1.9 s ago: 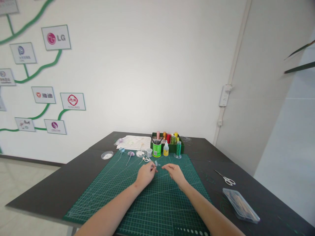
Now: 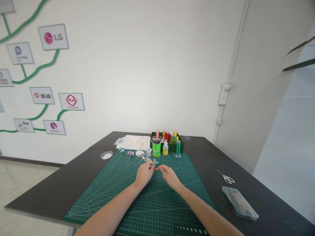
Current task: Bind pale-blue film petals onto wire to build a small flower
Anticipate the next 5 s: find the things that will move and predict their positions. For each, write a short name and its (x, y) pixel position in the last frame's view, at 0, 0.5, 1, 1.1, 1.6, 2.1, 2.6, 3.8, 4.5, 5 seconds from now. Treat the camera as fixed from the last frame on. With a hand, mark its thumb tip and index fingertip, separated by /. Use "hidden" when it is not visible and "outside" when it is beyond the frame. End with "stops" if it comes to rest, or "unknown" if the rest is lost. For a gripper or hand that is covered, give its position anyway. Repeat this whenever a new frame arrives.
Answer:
pale-blue film flower on wire stem: (156, 163) (162, 171) (165, 173) (165, 170) (157, 164) (152, 161) (151, 159) (152, 160) (155, 162) (159, 164)
left hand: (154, 166)/(155, 167) (158, 174)/(160, 176) (162, 175)/(162, 177) (161, 172)/(161, 173) (154, 167)/(156, 167) (152, 164)/(153, 165) (151, 162)/(152, 164) (152, 162)/(152, 164) (155, 165)/(155, 166) (158, 169)/(158, 170)
right hand: (160, 169)/(157, 171) (161, 165)/(158, 167) (164, 165)/(161, 167) (164, 166)/(162, 170) (160, 171)/(158, 175) (165, 164)/(162, 167) (173, 163)/(170, 166) (182, 161)/(180, 161) (167, 164)/(167, 158) (157, 171)/(154, 170)

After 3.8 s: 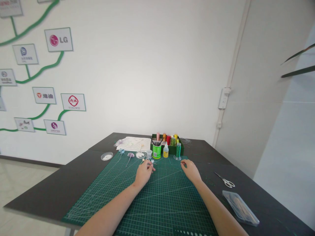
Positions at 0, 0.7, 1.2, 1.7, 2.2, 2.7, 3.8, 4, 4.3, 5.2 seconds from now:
pale-blue film flower on wire stem: (152, 162) (156, 164) (159, 167) (160, 168) (161, 167) stops
left hand: (152, 165)/(153, 166) (155, 167)/(156, 169) (159, 171)/(158, 172) (159, 171)/(159, 172) (161, 172)/(161, 171) (163, 171)/(163, 175) stops
right hand: (182, 164)/(180, 164) (167, 167)/(167, 160) (157, 173)/(155, 173) (158, 170)/(158, 175) (160, 169)/(159, 172) (161, 167)/(160, 170) (162, 167)/(163, 171) stops

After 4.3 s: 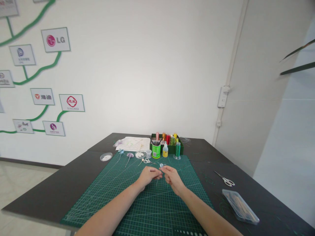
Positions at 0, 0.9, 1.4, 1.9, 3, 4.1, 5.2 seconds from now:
pale-blue film flower on wire stem: (161, 167) (161, 166) (160, 166) (160, 167) (161, 166) (163, 175) (160, 167)
left hand: (162, 172)/(162, 176) (162, 170)/(163, 174) (162, 168)/(163, 170) (161, 169)/(163, 171) (161, 171)/(162, 170) (159, 177)/(161, 178) (157, 171)/(158, 172)
right hand: (161, 167)/(162, 171) (161, 167)/(162, 172) (160, 168)/(161, 173) (160, 168)/(161, 173) (159, 168)/(161, 171) (161, 169)/(160, 170) (161, 177)/(160, 179)

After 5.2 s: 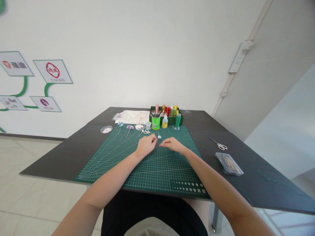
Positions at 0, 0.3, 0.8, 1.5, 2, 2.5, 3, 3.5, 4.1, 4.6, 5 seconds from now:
pale-blue film flower on wire stem: (159, 137) (157, 136) (154, 133) (157, 135) (158, 139) (165, 144) (167, 145) (162, 137) (159, 136) (157, 135) (160, 139)
left hand: (156, 140)/(157, 141) (154, 139)/(155, 139) (152, 137)/(154, 138) (155, 139)/(156, 141) (156, 141)/(157, 143) (160, 146)/(161, 148) (163, 147)/(163, 148) (159, 140)/(159, 142) (157, 139)/(157, 141) (155, 138)/(154, 140) (156, 141)/(156, 143)
right hand: (160, 145)/(159, 147) (160, 146)/(158, 148) (163, 138)/(163, 138) (157, 141)/(155, 144) (159, 140)/(157, 144) (163, 137)/(161, 139) (165, 137)/(162, 139) (163, 141)/(161, 144) (164, 145)/(161, 147) (164, 149)/(161, 152) (164, 146)/(161, 149)

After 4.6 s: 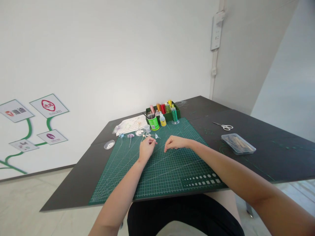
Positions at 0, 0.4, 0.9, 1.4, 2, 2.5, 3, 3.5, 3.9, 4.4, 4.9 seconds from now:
pale-blue film flower on wire stem: (157, 136) (160, 139) (168, 146) (169, 146) (165, 139) (158, 136) (165, 140) (169, 144) (169, 145) (170, 145) (167, 142)
left hand: (155, 140)/(155, 142) (157, 143)/(158, 145) (164, 148)/(165, 150) (165, 148)/(167, 150) (162, 144)/(163, 145) (158, 140)/(158, 142) (164, 143)/(163, 145) (168, 148)/(167, 150) (167, 148)/(167, 151) (167, 148)/(168, 151) (165, 146)/(165, 147)
right hand: (166, 148)/(164, 152) (164, 146)/(163, 150) (164, 137)/(162, 140) (165, 134)/(162, 137) (165, 138)/(164, 142) (164, 140)/(163, 144) (165, 138)/(165, 142) (164, 135)/(162, 139) (164, 133)/(161, 137) (164, 134)/(161, 137) (164, 137)/(163, 141)

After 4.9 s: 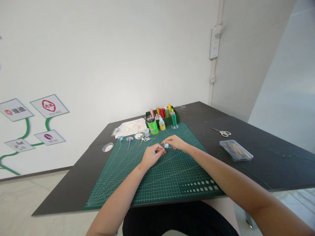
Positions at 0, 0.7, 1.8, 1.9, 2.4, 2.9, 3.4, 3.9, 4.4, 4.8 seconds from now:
pale-blue film flower on wire stem: (166, 146) (156, 141) stops
left hand: (164, 150)/(164, 152) (155, 146)/(156, 147) stops
right hand: (164, 142)/(162, 145) (163, 145)/(162, 149) (166, 137)/(167, 134) (164, 140)/(163, 136) (159, 146)/(157, 140) (160, 146)/(158, 145) (161, 146)/(159, 146) (162, 145)/(162, 148) (158, 147)/(157, 138) (157, 149)/(156, 147)

